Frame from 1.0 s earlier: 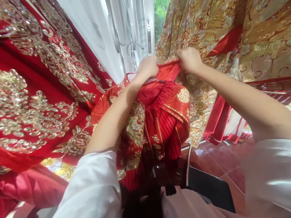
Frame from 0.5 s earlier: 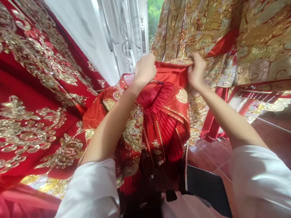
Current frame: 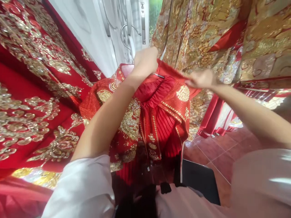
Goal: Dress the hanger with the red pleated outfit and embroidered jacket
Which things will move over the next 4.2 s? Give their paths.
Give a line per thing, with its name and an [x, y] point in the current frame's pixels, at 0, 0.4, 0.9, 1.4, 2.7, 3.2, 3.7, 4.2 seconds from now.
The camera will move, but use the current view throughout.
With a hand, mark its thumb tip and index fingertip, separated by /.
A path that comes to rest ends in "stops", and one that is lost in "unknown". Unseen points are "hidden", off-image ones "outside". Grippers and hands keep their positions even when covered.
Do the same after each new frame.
red jacket with gold embroidery: [130, 115] [129, 116] [135, 107] [128, 112] [128, 113] [128, 119] [132, 122] [132, 120]
left hand: [155, 63]/[158, 63] [164, 61]/[167, 63] [174, 91]/[184, 78] [164, 97]/[175, 85] unknown

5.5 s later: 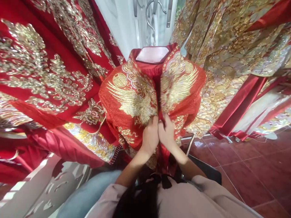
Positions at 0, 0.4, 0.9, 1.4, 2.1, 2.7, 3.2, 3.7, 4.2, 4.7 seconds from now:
left hand: [156, 124]/[158, 125] [146, 97]/[141, 94] [138, 43]/[129, 55] [134, 71]/[131, 68] [147, 135]/[149, 129] [148, 137]/[148, 134] [140, 145]/[139, 144] [152, 146]/[150, 146] [160, 151]/[157, 147] [161, 150]/[157, 144]
right hand: [161, 123]/[158, 122] [164, 97]/[171, 89] [176, 39]/[181, 54] unknown

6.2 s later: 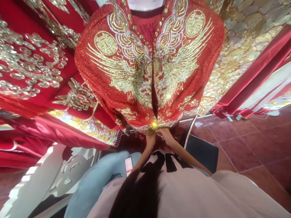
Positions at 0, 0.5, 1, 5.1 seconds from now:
right hand: [158, 131]/[159, 134] [157, 129]/[159, 132] [157, 131]/[157, 134] [198, 15]/[194, 26]

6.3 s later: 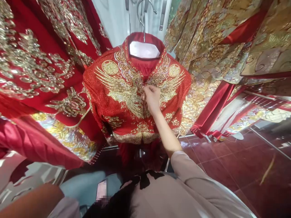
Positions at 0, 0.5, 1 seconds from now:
right hand: [142, 86]/[143, 93] [147, 137]/[147, 142] [169, 134]/[169, 135]

